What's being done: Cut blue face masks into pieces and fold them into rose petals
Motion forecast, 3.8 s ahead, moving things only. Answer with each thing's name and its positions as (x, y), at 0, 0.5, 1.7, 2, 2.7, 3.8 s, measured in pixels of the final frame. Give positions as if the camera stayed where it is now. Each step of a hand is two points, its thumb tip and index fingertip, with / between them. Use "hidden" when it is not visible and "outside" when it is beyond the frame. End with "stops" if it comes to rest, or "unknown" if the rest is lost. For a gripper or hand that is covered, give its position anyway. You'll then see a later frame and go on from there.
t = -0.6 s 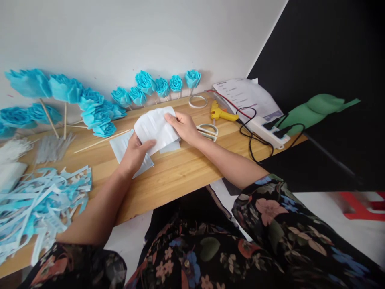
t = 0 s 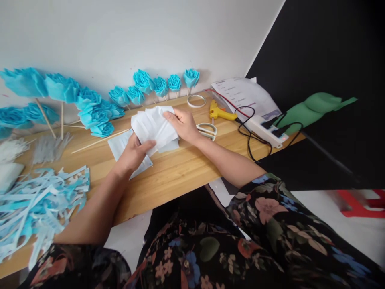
blue and white face mask piece: (155, 128) (151, 131) (157, 134) (157, 137) (160, 138) (157, 128)

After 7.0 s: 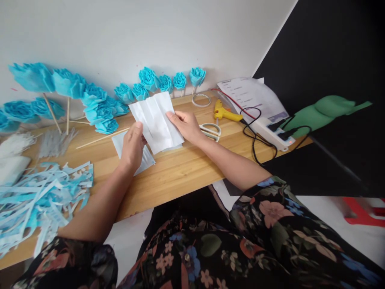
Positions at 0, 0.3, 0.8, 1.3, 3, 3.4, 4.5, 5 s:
blue and white face mask piece: (156, 123) (155, 120) (146, 116) (146, 111) (160, 138) (159, 135) (157, 126) (149, 124)
left hand: (142, 123)/(151, 121) (152, 129)/(151, 124) (142, 124)/(142, 121) (155, 130)/(148, 130) (144, 124)/(145, 137) (139, 122)/(140, 136) (146, 126)/(147, 132) (135, 120)/(142, 127)
right hand: (166, 112)/(180, 124) (167, 109)/(182, 122) (163, 118)/(176, 129) (163, 116)/(173, 128) (165, 116)/(178, 128) (168, 111)/(181, 124) (167, 112)/(181, 124) (162, 121)/(175, 129)

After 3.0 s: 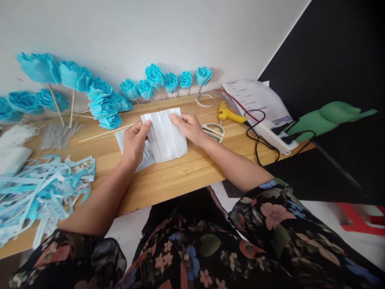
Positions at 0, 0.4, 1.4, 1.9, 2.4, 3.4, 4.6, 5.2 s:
blue and white face mask piece: (164, 135) (163, 132) (161, 123) (154, 121) (153, 118) (159, 124) (166, 146) (163, 132)
left hand: (149, 121)/(149, 134) (144, 118)/(144, 132) (150, 123)/(151, 129) (140, 116)/(146, 123) unknown
right hand: (170, 113)/(182, 126) (174, 108)/(185, 122) (173, 109)/(185, 122) (167, 118)/(179, 127) (169, 115)/(179, 124) (170, 115)/(167, 110) (164, 126)/(163, 133) (168, 116)/(172, 120)

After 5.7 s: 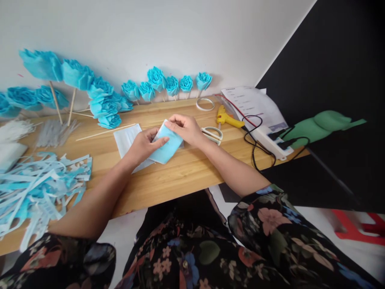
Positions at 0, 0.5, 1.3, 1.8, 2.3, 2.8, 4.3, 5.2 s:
blue and white face mask piece: (166, 143) (169, 134) (173, 138) (168, 149) (153, 125) (145, 128) (166, 145) (172, 126)
left hand: (171, 140)/(166, 139) (170, 138)/(164, 141) (174, 149)/(170, 150) (171, 139)/(170, 136) (147, 118)/(150, 116) (139, 116)/(147, 117) (166, 133)/(165, 138) (161, 130)/(154, 141)
right hand: (164, 123)/(168, 128) (174, 109)/(177, 119) (174, 111)/(176, 120) (161, 130)/(162, 135) (158, 137)/(163, 137) (148, 151)/(166, 150) (164, 122)/(171, 130) (185, 99)/(193, 115)

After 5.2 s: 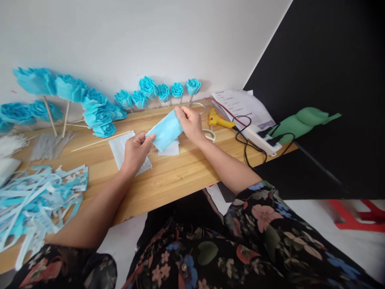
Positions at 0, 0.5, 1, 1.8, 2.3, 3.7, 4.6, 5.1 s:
blue and white face mask piece: (165, 131) (167, 130) (164, 129) (163, 128) (162, 128) (161, 138) (163, 141) (159, 141)
left hand: (155, 136)/(149, 146) (157, 138)/(151, 147) (150, 133)/(150, 142) (154, 133)/(155, 139) (153, 132)/(153, 139) (161, 139)/(158, 139) (154, 134)/(156, 131) (156, 134)/(156, 137)
right hand: (175, 105)/(185, 119) (175, 106)/(180, 119) (176, 107)/(177, 118) (175, 108)/(178, 120) (175, 109)/(180, 122) (168, 117)/(169, 124) (165, 120)/(165, 126) (157, 127)/(153, 120)

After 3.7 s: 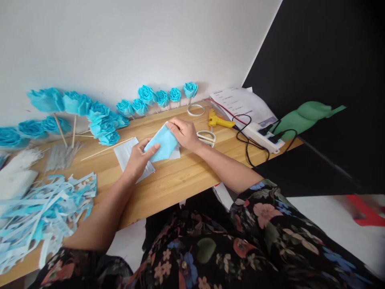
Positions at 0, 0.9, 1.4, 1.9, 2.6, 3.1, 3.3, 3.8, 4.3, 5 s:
blue and white face mask piece: (162, 144) (163, 146) (159, 146) (142, 137) (161, 154) (162, 141) (163, 140) (162, 138) (162, 137) (163, 144)
left hand: (161, 145)/(159, 145) (155, 140)/(157, 136) (156, 140)/(157, 143) (133, 130)/(140, 132) (160, 144)/(159, 149) (162, 144)/(159, 148) (161, 145)/(160, 148) (157, 144)/(158, 148) (158, 144)/(158, 144) (166, 148)/(160, 153)
right hand: (167, 123)/(168, 130) (164, 126)/(165, 132) (157, 134)/(153, 127) (155, 150)/(164, 151) (157, 136)/(161, 141) (165, 122)/(167, 128) (167, 119)/(170, 126) (168, 119)/(171, 127) (167, 121)/(169, 128) (162, 128)/(164, 133)

